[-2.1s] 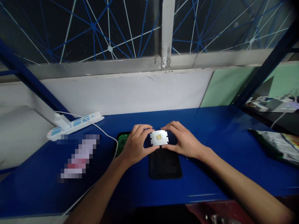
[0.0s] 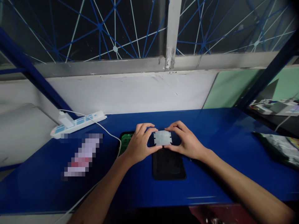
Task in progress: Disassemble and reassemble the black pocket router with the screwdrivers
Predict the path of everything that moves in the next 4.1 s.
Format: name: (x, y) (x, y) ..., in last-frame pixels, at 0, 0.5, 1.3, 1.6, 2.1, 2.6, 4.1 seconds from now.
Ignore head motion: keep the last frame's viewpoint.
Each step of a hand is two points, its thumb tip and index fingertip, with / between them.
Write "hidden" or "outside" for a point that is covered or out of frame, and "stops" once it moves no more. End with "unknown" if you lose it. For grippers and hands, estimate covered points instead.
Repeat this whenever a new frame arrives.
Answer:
silver metal plate with yellow pad: (163, 138) (163, 138) (166, 142) (160, 137) (162, 139) (162, 138) (168, 158)
left hand: (159, 145)/(158, 132) (159, 145)/(159, 131) (168, 151)/(163, 136) (167, 147)/(160, 130) (163, 147)/(160, 132) (159, 146)/(158, 133) (167, 170)/(167, 154)
right hand: (167, 145)/(165, 130) (167, 145)/(166, 131) (163, 160)/(162, 131) (161, 157)/(160, 129) (165, 148)/(162, 133) (167, 146)/(163, 130) (173, 128)/(171, 124)

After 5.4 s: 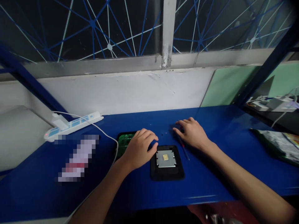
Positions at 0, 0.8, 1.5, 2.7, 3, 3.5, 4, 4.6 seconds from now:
screwdriver with clear and red handle: (183, 146) (180, 141) (174, 124) (178, 125) (180, 129) stops
left hand: (155, 143)/(159, 142) (150, 136)/(153, 138) (150, 137)/(153, 138) (156, 141)/(158, 141) (164, 152)/(164, 148) (163, 152)/(165, 149) (162, 153)/(167, 151) (167, 156)/(170, 150)
right hand: (174, 128)/(175, 125) (174, 129)/(170, 124) (179, 119)/(180, 113) (183, 118)/(183, 112) (181, 120)/(180, 115) (181, 121)/(180, 118) (180, 120)/(179, 118) (182, 118)/(181, 117)

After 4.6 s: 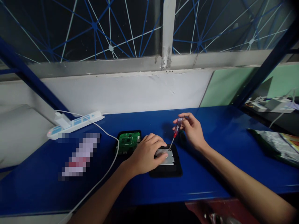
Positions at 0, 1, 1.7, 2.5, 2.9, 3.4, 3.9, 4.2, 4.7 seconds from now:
left hand: (165, 154)/(168, 149) (165, 151)/(160, 152) (167, 153)/(160, 152) (167, 152)/(163, 149) (167, 151)/(165, 146) (160, 150)/(167, 150) (170, 185)/(168, 146) (167, 186)/(168, 146) (169, 180)/(169, 144)
right hand: (181, 118)/(180, 116) (180, 119)/(181, 114) (179, 123)/(180, 116) (176, 126)/(180, 114) (175, 128)/(176, 116) (172, 130)/(172, 118) (172, 131)/(171, 120) (179, 129)/(170, 118) (176, 130)/(168, 120)

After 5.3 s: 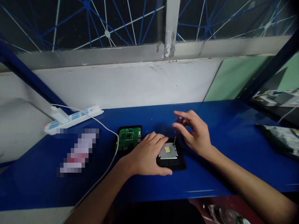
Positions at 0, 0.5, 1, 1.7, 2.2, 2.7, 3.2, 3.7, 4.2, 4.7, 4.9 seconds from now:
screwdriver with clear and red handle: (178, 128) (177, 128) (177, 126) (178, 127) (179, 127) (177, 128) (177, 129) (176, 128) (170, 121) (167, 122) (168, 122)
left hand: (172, 177)/(170, 140) (172, 177)/(171, 142) (172, 177)/(173, 143) (172, 176)/(173, 144) (172, 177)/(173, 144) (172, 177)/(172, 145) (172, 177)/(172, 145) (171, 176)/(170, 146) (174, 183)/(173, 148) stops
right hand: (175, 125)/(174, 113) (174, 126)/(175, 110) (181, 124)/(175, 109) (174, 127)/(176, 111) (185, 124)/(179, 106) (181, 124)/(172, 115) (175, 125)/(173, 117) (175, 128)/(171, 114) (169, 123)/(172, 118) stops

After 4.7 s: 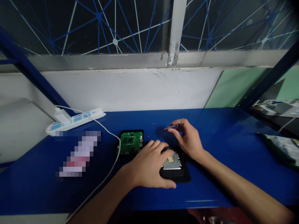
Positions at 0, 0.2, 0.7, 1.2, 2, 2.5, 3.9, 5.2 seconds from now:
silver metal plate with yellow pad: (171, 161) (172, 161) (168, 155) stops
screwdriver with clear and red handle: (170, 128) (171, 128) (188, 133) (193, 143) (194, 145) (194, 146) (194, 146) (178, 143)
black router cover: (174, 165) (174, 165) (170, 159) stops
left hand: (175, 191)/(175, 154) (176, 191)/(176, 155) (172, 180)/(173, 149) (175, 177)/(176, 150) (177, 178)/(175, 159) (179, 179)/(179, 163) (177, 174)/(179, 164) (176, 177)/(175, 153)
right hand: (170, 129)/(173, 125) (171, 129)/(174, 124) (196, 125)/(197, 118) (200, 135)/(200, 130) (201, 138)/(201, 132) (200, 138)/(201, 132) (202, 138)/(202, 131) (179, 148)/(176, 134)

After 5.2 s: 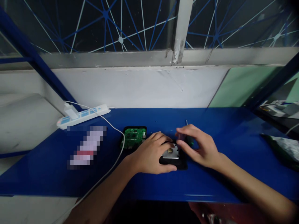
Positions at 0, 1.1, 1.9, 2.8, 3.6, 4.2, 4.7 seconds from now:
screwdriver with clear and red handle: (179, 139) (186, 140) stops
left hand: (176, 171)/(176, 149) (174, 177)/(174, 143) stops
right hand: (180, 144)/(177, 130) (184, 142)/(189, 127) (185, 140)/(188, 122) (192, 139)/(184, 123) (192, 138)/(185, 123) (189, 139)/(185, 123) (190, 140)/(188, 121)

